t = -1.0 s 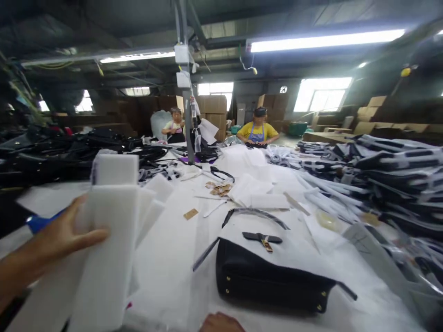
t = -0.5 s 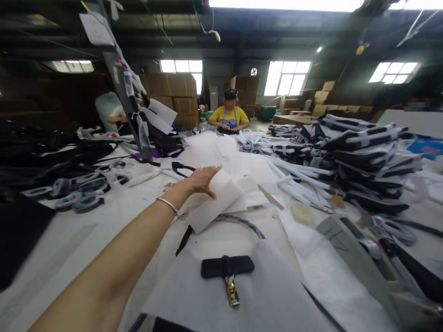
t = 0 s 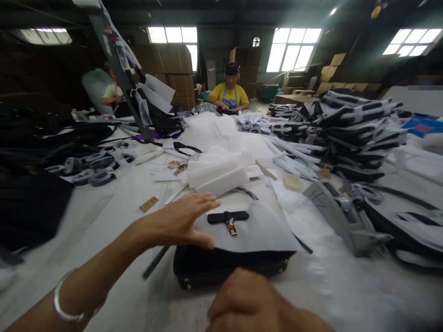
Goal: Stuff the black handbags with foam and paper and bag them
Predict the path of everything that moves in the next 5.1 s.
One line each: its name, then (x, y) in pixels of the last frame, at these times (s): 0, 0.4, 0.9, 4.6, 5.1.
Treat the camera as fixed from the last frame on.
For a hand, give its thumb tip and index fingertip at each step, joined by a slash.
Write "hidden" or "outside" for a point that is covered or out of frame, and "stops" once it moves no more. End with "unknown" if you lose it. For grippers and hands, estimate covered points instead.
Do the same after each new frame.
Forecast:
black handbag: (234, 238) (231, 237) (227, 238) (229, 246) (232, 239)
white foam sheet: hidden hidden hidden (255, 148) (335, 149)
left hand: (213, 242)/(221, 202) (205, 269)/(224, 245) (200, 269)/(224, 257) unknown

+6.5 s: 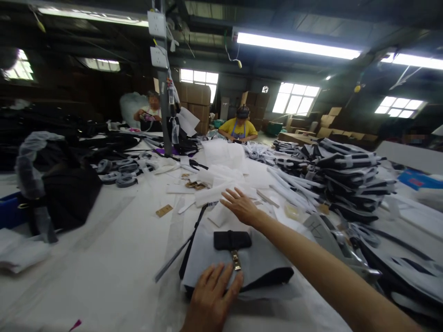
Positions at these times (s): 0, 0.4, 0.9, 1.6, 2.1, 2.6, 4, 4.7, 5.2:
black handbag: (235, 258) (235, 258) (235, 258) (235, 258) (235, 258) (235, 258) (232, 253) (233, 253) (233, 249)
white foam sheet: (260, 293) (260, 293) hidden hidden hidden hidden (251, 293) (198, 290) (195, 277)
white foam strip: (223, 211) (222, 201) (231, 261) (243, 265) (242, 265) (241, 262) (231, 253) (236, 257) (236, 249)
left hand: (229, 291)/(242, 276) (232, 293)/(242, 275) (228, 294)/(241, 276) (232, 293)/(240, 277) (227, 288)/(239, 271) (236, 291)/(244, 268) (242, 284)/(252, 262) (242, 286)/(245, 267) (233, 272)/(244, 256)
right hand: (232, 207)/(221, 202) (232, 202)/(226, 200) (242, 267)/(240, 265) (234, 284)/(226, 262) (251, 294)/(243, 268) (253, 286)/(240, 268) (261, 277)/(249, 256) (252, 311)/(246, 267) (254, 270)/(246, 258)

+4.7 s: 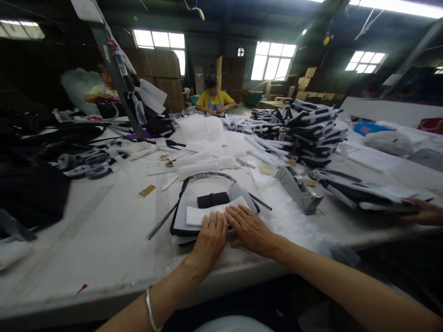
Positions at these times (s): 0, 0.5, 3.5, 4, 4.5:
black handbag: (215, 210) (213, 206) hidden hidden (195, 205)
white foam sheet: (186, 241) (180, 231) hidden hidden (218, 213)
white foam strip: (217, 212) (215, 206) hidden hidden (190, 200)
translucent paper strip: hidden hidden (264, 191) (269, 194) (271, 201)
left hand: (222, 230)/(224, 217) (213, 222)/(222, 209) unknown
right hand: (232, 244)/(224, 216) (230, 216)/(223, 209) (269, 168)/(271, 165) (269, 169)/(271, 168) (263, 185)/(262, 185)

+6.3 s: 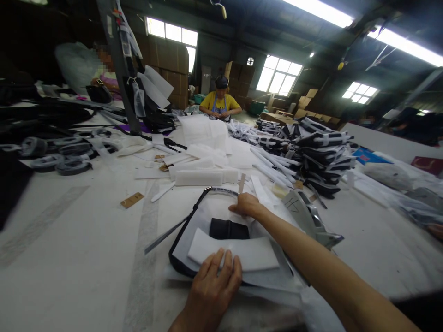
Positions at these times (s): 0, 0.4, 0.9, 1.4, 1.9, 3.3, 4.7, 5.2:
white foam sheet: (263, 290) (267, 290) (265, 293) (264, 295) (185, 267) (186, 266) (184, 264) (182, 260)
translucent paper strip: hidden (241, 208) (240, 211) (250, 230) (245, 248) (250, 325) (251, 280) (246, 256)
left hand: (233, 275)/(239, 261) (235, 273)/(248, 258) (234, 275)/(248, 260) (231, 276)/(249, 261) (228, 264)/(245, 249) (240, 273)/(249, 265) (248, 267)/(247, 262) (240, 269)/(248, 265)

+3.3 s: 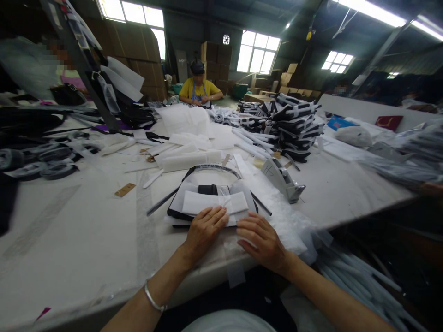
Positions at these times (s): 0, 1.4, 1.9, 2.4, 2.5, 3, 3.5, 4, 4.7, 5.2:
translucent paper strip: (234, 254) (231, 225) (226, 209) (227, 210) (227, 209) (225, 202) (227, 201) (227, 201) (225, 199) (225, 205)
piece of clear tape: hidden hidden hidden hidden hidden hidden (295, 179) (302, 185) (290, 183) (222, 203)
right hand: (241, 241)/(235, 234) (242, 228)/(229, 227) (225, 208)/(222, 211) (224, 205)/(227, 205) (224, 204)/(227, 203) (242, 180)/(244, 182) (293, 175)/(294, 182) (304, 178)/(305, 179) (291, 193)/(293, 195) (226, 203)/(222, 197)

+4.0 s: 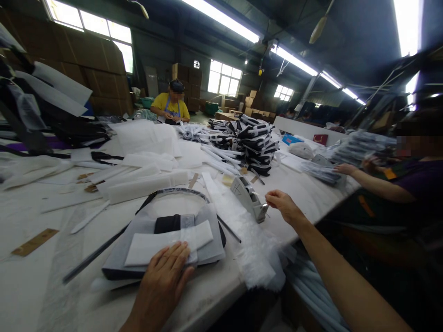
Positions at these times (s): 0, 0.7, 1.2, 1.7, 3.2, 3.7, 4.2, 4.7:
white foam strip: (170, 244) (172, 241) (173, 244) (174, 243) (173, 241) (175, 239) (174, 235) (176, 229)
translucent paper strip: (188, 238) (187, 235) (186, 242) (187, 237) (185, 232) (186, 231) (186, 230) (190, 226)
piece of clear tape: (265, 204) (254, 205) (185, 238) hidden hidden hidden hidden hidden
left hand: (190, 265)/(192, 249) (189, 264)/(192, 250) (189, 265)/(191, 249) (192, 268)/(192, 249) (126, 285)/(139, 271) (118, 289)/(140, 266) (109, 285)/(138, 260) (123, 270)/(136, 250)
right hand: (266, 197)/(267, 197) (256, 215)/(257, 217) (190, 237)/(184, 231) (189, 223)/(181, 203) (144, 284)/(133, 267) (139, 297)/(135, 263) (139, 274)/(136, 254) (139, 270)/(138, 252)

